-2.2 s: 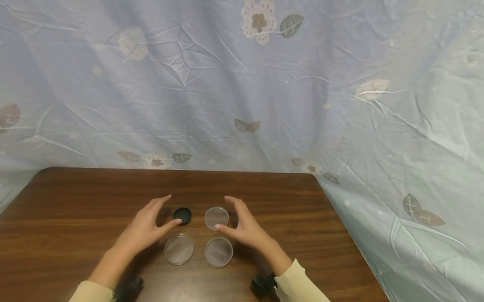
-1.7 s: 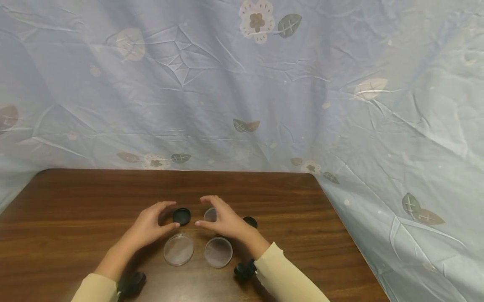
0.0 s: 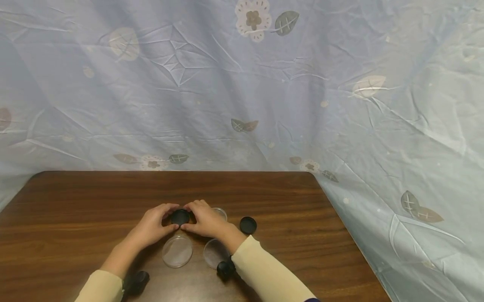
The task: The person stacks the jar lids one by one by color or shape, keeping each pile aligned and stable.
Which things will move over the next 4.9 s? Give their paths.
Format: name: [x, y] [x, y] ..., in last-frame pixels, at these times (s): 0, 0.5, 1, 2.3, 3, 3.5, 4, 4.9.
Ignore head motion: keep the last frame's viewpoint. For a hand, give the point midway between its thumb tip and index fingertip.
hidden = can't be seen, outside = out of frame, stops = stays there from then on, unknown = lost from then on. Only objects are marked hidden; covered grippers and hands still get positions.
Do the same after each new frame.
small black jar lid: [179, 217] [180, 218] [180, 219] [180, 234] [179, 255] [178, 271] [178, 285] [180, 292]
left hand: [179, 216] [179, 215] [179, 216] [180, 232] [180, 252] [178, 271] [181, 283] [183, 291]
right hand: [183, 216] [182, 217] [182, 218] [183, 234] [181, 253] [180, 270] [181, 283] [183, 292]

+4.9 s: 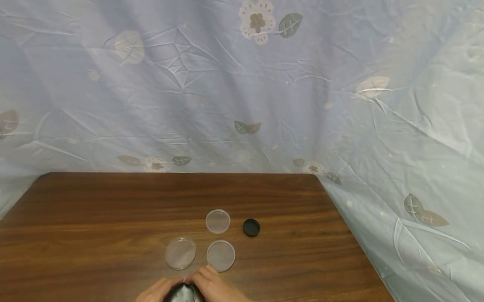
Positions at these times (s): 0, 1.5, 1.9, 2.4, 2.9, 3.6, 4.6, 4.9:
left hand: [187, 294] [183, 291] [189, 283] [197, 265] [208, 241] [227, 223] [245, 220] [245, 224]
right hand: [186, 295] [185, 295] [187, 290] [194, 271] [223, 242] [247, 225] [254, 225] [255, 227]

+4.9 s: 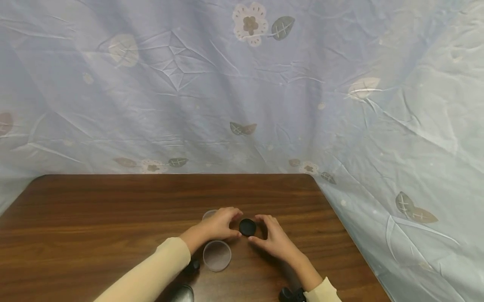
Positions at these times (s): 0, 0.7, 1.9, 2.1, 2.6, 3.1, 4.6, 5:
small black jar lid: [247, 227] [247, 227] [247, 227] [247, 227] [247, 225] [246, 225] [226, 242] [219, 251]
left hand: [241, 224] [245, 226] [246, 226] [246, 226] [245, 225] [244, 222] [224, 240] [217, 248]
right hand: [251, 227] [250, 228] [249, 227] [249, 227] [249, 226] [248, 225] [228, 244] [221, 252]

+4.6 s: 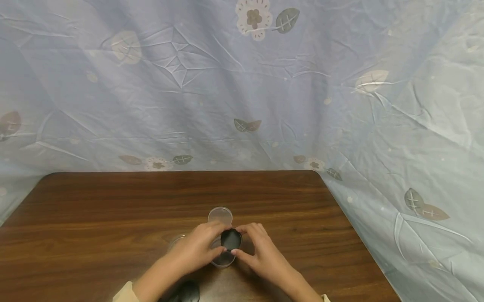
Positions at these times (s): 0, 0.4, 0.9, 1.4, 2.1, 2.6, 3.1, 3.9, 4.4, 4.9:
small black jar lid: [231, 240] [224, 249] [213, 260] [206, 268] [195, 280] [191, 284] [189, 289] stops
left hand: [228, 237] [222, 246] [213, 258] [206, 265] [194, 277] [192, 285] [188, 290] [189, 293] stops
right hand: [232, 241] [226, 249] [216, 260] [209, 266] [197, 278] [193, 283] [192, 291] stops

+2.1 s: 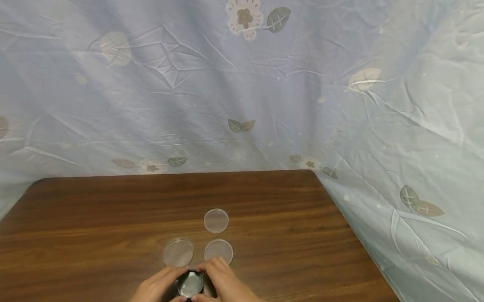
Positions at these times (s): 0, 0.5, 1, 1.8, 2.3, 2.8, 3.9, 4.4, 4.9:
small black jar lid: [191, 284] [186, 288] [184, 294] stops
left hand: [189, 281] [187, 289] [183, 295] [184, 298] [183, 297] [185, 299] [183, 295] [171, 270] [168, 254]
right hand: [193, 281] [189, 287] [187, 295] [185, 295] [186, 296] [186, 296] [188, 294] [195, 260] [192, 246]

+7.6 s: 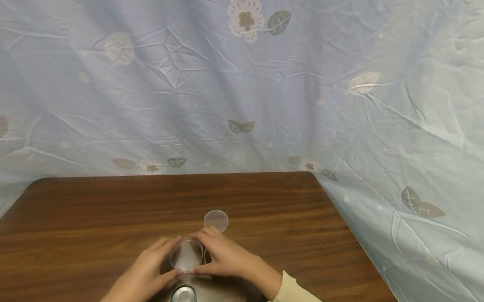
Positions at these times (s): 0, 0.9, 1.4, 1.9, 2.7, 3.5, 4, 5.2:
large clear plastic lid: [187, 255] [206, 271] [217, 279] [224, 285] [228, 288] stops
left hand: [183, 253] [203, 267] [214, 275] [222, 281] [226, 285] [230, 286] [230, 287] [223, 272]
right hand: [190, 253] [207, 268] [219, 275] [225, 282] [229, 287] [231, 288] [231, 288] [236, 265]

